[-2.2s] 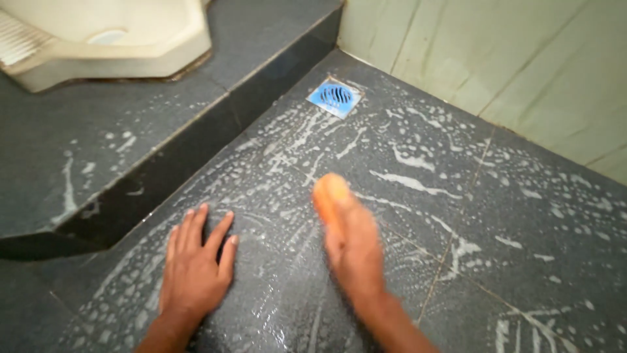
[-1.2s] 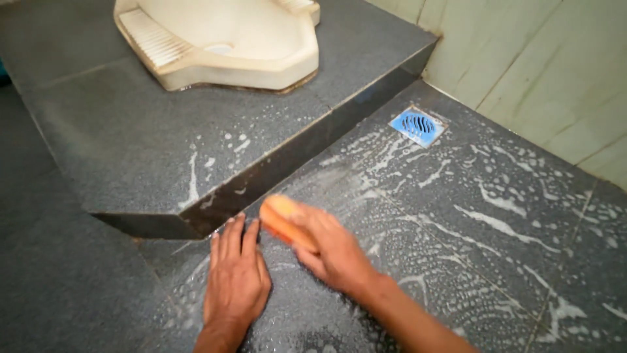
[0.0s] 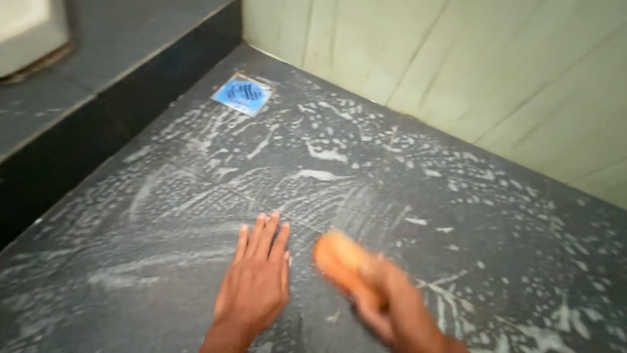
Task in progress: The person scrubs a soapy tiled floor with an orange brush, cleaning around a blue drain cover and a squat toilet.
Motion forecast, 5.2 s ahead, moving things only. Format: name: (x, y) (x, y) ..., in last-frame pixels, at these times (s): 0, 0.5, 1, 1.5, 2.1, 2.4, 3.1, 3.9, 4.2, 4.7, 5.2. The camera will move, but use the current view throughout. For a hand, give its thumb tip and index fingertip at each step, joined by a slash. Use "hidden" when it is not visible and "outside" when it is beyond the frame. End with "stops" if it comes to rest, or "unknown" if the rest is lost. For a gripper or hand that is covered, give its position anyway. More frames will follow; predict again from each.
orange scrub brush: (348, 267) (366, 240) (346, 202) (310, 149) (321, 97) (311, 96) (300, 136) (253, 133) (268, 223) (406, 228) (398, 214)
left hand: (285, 255)/(280, 224) (304, 250)/(297, 220) (313, 242)/(297, 211) (317, 236)/(298, 204) (313, 226)/(289, 197) (310, 225)/(287, 195) (301, 226)/(283, 196) (215, 227)/(189, 201) (217, 230)/(196, 204) (325, 245)/(308, 218) (332, 236)/(316, 210)
right hand: (372, 261)/(361, 247) (381, 252)/(389, 221) (358, 220)/(361, 187) (324, 167)/(327, 141) (311, 117)/(321, 92) (302, 111)/(306, 86) (309, 159)/(313, 132) (249, 161)/(247, 134) (291, 238)/(287, 206) (397, 250)/(417, 224) (393, 227)/(409, 207)

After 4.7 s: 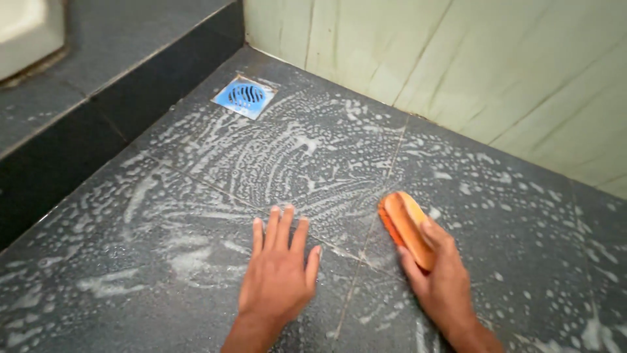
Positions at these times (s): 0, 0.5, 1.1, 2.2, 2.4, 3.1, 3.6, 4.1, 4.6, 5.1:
orange scrub brush: (409, 229) (399, 214) (484, 261) (581, 276) (582, 257) (559, 215) (518, 233) (432, 170) (425, 166) (441, 234)
left hand: (318, 248)/(301, 219) (327, 239)/(310, 210) (443, 282)/(435, 246) (531, 315)/(512, 270) (520, 316)/(504, 270) (524, 310)/(501, 266) (509, 305)/(490, 262) (430, 263)/(408, 226) (406, 253)/(383, 217) (379, 272)/(360, 239)
right hand: (398, 254)/(420, 226) (394, 229)/(412, 207) (492, 279)/(519, 260) (576, 302)/(611, 285) (576, 283)/(609, 265) (561, 231)/(590, 217) (529, 245)/(553, 226) (436, 192)/(450, 166) (415, 190)/(427, 165) (433, 267)/(451, 239)

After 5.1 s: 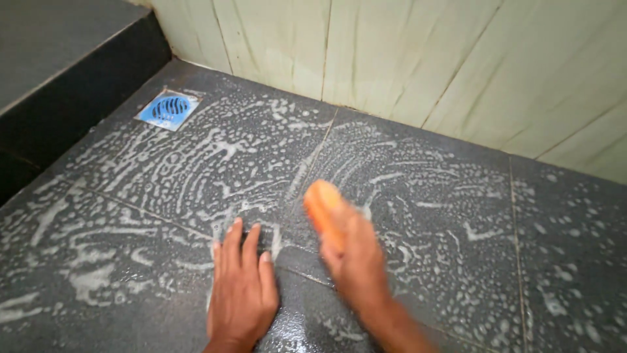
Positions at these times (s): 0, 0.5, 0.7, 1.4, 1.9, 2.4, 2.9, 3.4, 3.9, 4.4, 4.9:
orange scrub brush: (326, 214) (344, 270) (435, 270) (548, 333) (527, 315) outside outside (560, 238) (552, 184) (521, 189) (489, 194)
left hand: (264, 255)/(251, 227) (282, 260)/(273, 229) (292, 274)/(292, 240) outside/(486, 302) (497, 338)/(489, 283) (497, 340)/(508, 302) (517, 344)/(501, 283) (518, 325)/(504, 273) (522, 324)/(506, 271) (520, 321)/(507, 267) (526, 321)/(511, 268)
right hand: (322, 245)/(332, 218) (349, 291)/(371, 269) (428, 293)/(457, 277) (529, 351)/(578, 345) (506, 336)/(547, 323) outside (587, 310)/outside (549, 261)/(583, 241) (540, 202)/(569, 184) (523, 205)/(555, 184) (501, 209)/(521, 182)

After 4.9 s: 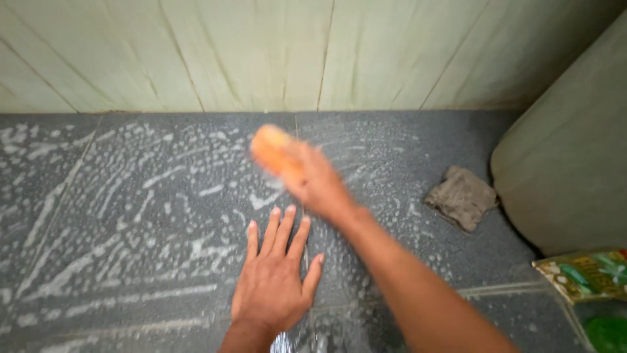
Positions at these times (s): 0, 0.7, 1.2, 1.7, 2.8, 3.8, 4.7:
orange scrub brush: (278, 155) (325, 216) (336, 253) (291, 196) (455, 288) (448, 310) outside
left hand: (320, 257)/(304, 215) (276, 272)/(264, 232) (225, 293)/(218, 248) (235, 280)/(234, 237) (293, 335)/(293, 283) (382, 323)/(389, 278) (373, 337)/(384, 291)
right hand: (295, 164)/(298, 135) (330, 242)/(346, 211) (328, 275)/(352, 249) (278, 219)/(301, 189) (425, 305)/(457, 290) (433, 334)/(462, 317) outside

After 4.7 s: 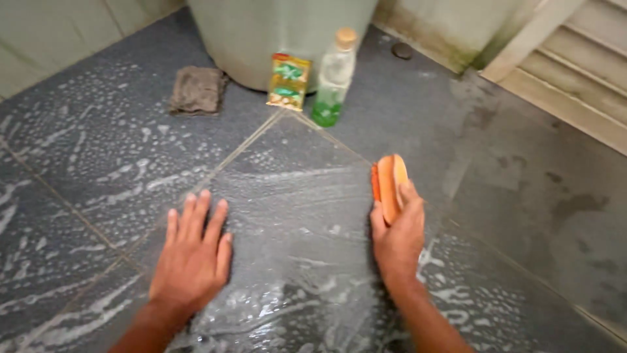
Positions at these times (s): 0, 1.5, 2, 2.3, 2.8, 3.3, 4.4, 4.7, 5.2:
orange scrub brush: (390, 188) (359, 198) (361, 146) (331, 181) (447, 162) (434, 159) (388, 157) (506, 152) (457, 194)
left hand: (232, 240)/(225, 204) (344, 257)/(331, 216) (350, 262)/(333, 221) (358, 259)/(344, 218) (375, 246)/(387, 216) (373, 242)/(370, 206) (383, 238)/(378, 204) (393, 242)/(394, 209) (380, 247)/(386, 216)
right hand: (366, 212)/(388, 188) (366, 218)/(376, 188) (351, 175)/(361, 150) (342, 196)/(350, 163) (440, 182)/(461, 160) (424, 187)/(447, 166) (398, 174)/(411, 148) (478, 168)/(506, 153) (449, 222)/(476, 199)

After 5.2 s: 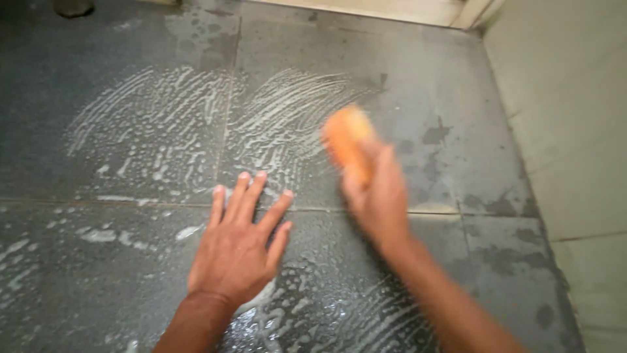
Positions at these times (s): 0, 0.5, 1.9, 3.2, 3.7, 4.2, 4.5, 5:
orange scrub brush: (351, 144) (340, 210) (408, 106) (330, 116) (297, 185) (379, 193) (401, 194) (369, 197)
left hand: (287, 228)/(285, 192) (244, 215)/(222, 176) (269, 216)/(260, 175) (308, 232)/(292, 195) (275, 228)/(260, 191) (285, 233)/(273, 189) (295, 236)/(280, 194) (276, 257)/(264, 212)
right hand: (352, 175)/(369, 144) (352, 226)/(372, 201) (387, 128)/(411, 113) (344, 139)/(359, 106) (316, 203)/(315, 170) (381, 222)/(401, 191) (392, 216)/(425, 190) (361, 224)/(384, 197)

